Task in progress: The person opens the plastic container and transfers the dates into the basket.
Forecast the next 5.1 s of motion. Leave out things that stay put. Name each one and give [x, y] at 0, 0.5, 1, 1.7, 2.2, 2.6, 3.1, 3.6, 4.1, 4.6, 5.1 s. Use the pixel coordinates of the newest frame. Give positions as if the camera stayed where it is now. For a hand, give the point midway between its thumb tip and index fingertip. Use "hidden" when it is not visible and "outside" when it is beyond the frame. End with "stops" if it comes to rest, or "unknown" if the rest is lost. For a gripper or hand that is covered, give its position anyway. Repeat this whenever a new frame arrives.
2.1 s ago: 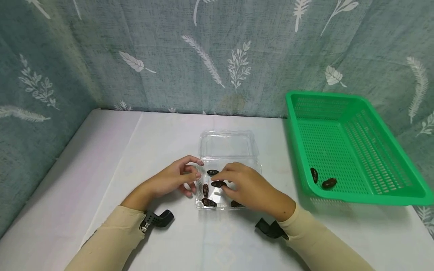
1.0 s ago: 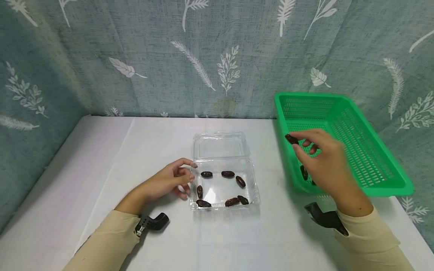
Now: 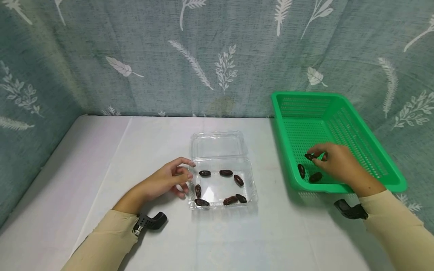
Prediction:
dark brown date: [310, 157] [309, 166] [312, 172] stops
right hand: [302, 157] [303, 165] [301, 163] [281, 156] [234, 168] [216, 173] [198, 177] [198, 178] [200, 178] [199, 180] [203, 180]

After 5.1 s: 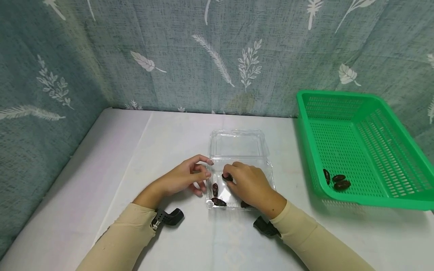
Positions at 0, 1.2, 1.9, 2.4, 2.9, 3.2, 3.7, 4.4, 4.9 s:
dark brown date: [227, 177] [244, 182] [291, 174] [332, 158] [340, 157] [338, 162] [335, 171] stops
right hand: [221, 179] [240, 181] [284, 172] [324, 160] [332, 158] [329, 163] [325, 171] [327, 163] [321, 153]

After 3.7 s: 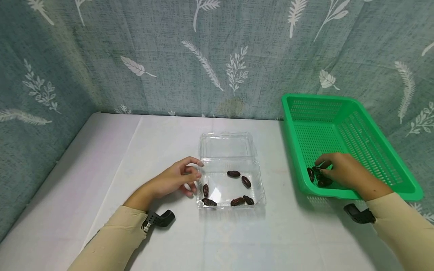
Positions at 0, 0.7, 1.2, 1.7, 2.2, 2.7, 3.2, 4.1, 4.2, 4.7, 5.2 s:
right hand: [310, 169] [311, 161] [304, 151] [259, 161] [216, 179] [203, 198] [205, 204] [204, 205] [204, 204] [207, 200] [208, 201]

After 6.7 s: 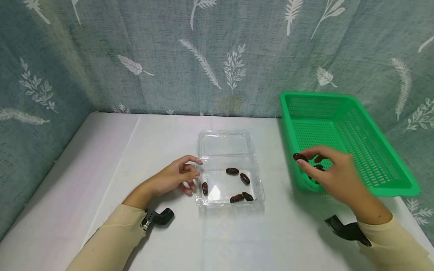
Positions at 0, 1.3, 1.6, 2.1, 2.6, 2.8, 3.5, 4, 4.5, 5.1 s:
dark brown date: [300, 158] [316, 167] stops
right hand: [292, 161] [309, 169] [309, 168] [315, 149] [291, 150] [270, 156] [228, 165] [223, 169] [225, 173] [227, 175]

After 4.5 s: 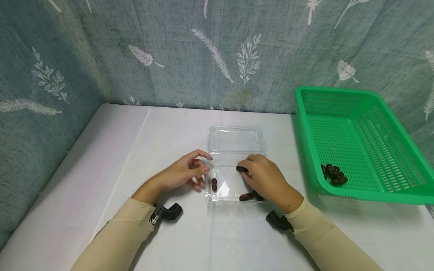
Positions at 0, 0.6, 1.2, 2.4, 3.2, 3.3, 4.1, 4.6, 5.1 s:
dark brown date: [242, 169] [243, 170] [244, 169] [269, 151] [322, 141] [328, 142] [339, 157] [335, 162] [336, 163]
right hand: [235, 170] [237, 173] [236, 170] [262, 151] [316, 142] [321, 142] [330, 158] [325, 162] [324, 163]

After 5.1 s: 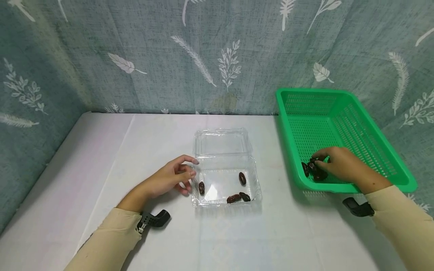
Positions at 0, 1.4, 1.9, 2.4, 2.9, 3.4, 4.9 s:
dark brown date: [317, 160] [306, 158] stops
reddish-brown date: [201, 188] [201, 188] [201, 188] [201, 188] [201, 187] [202, 186] [209, 166]
right hand: [306, 161] [239, 168] [203, 181] [194, 188] [194, 191] [196, 188] [203, 168]

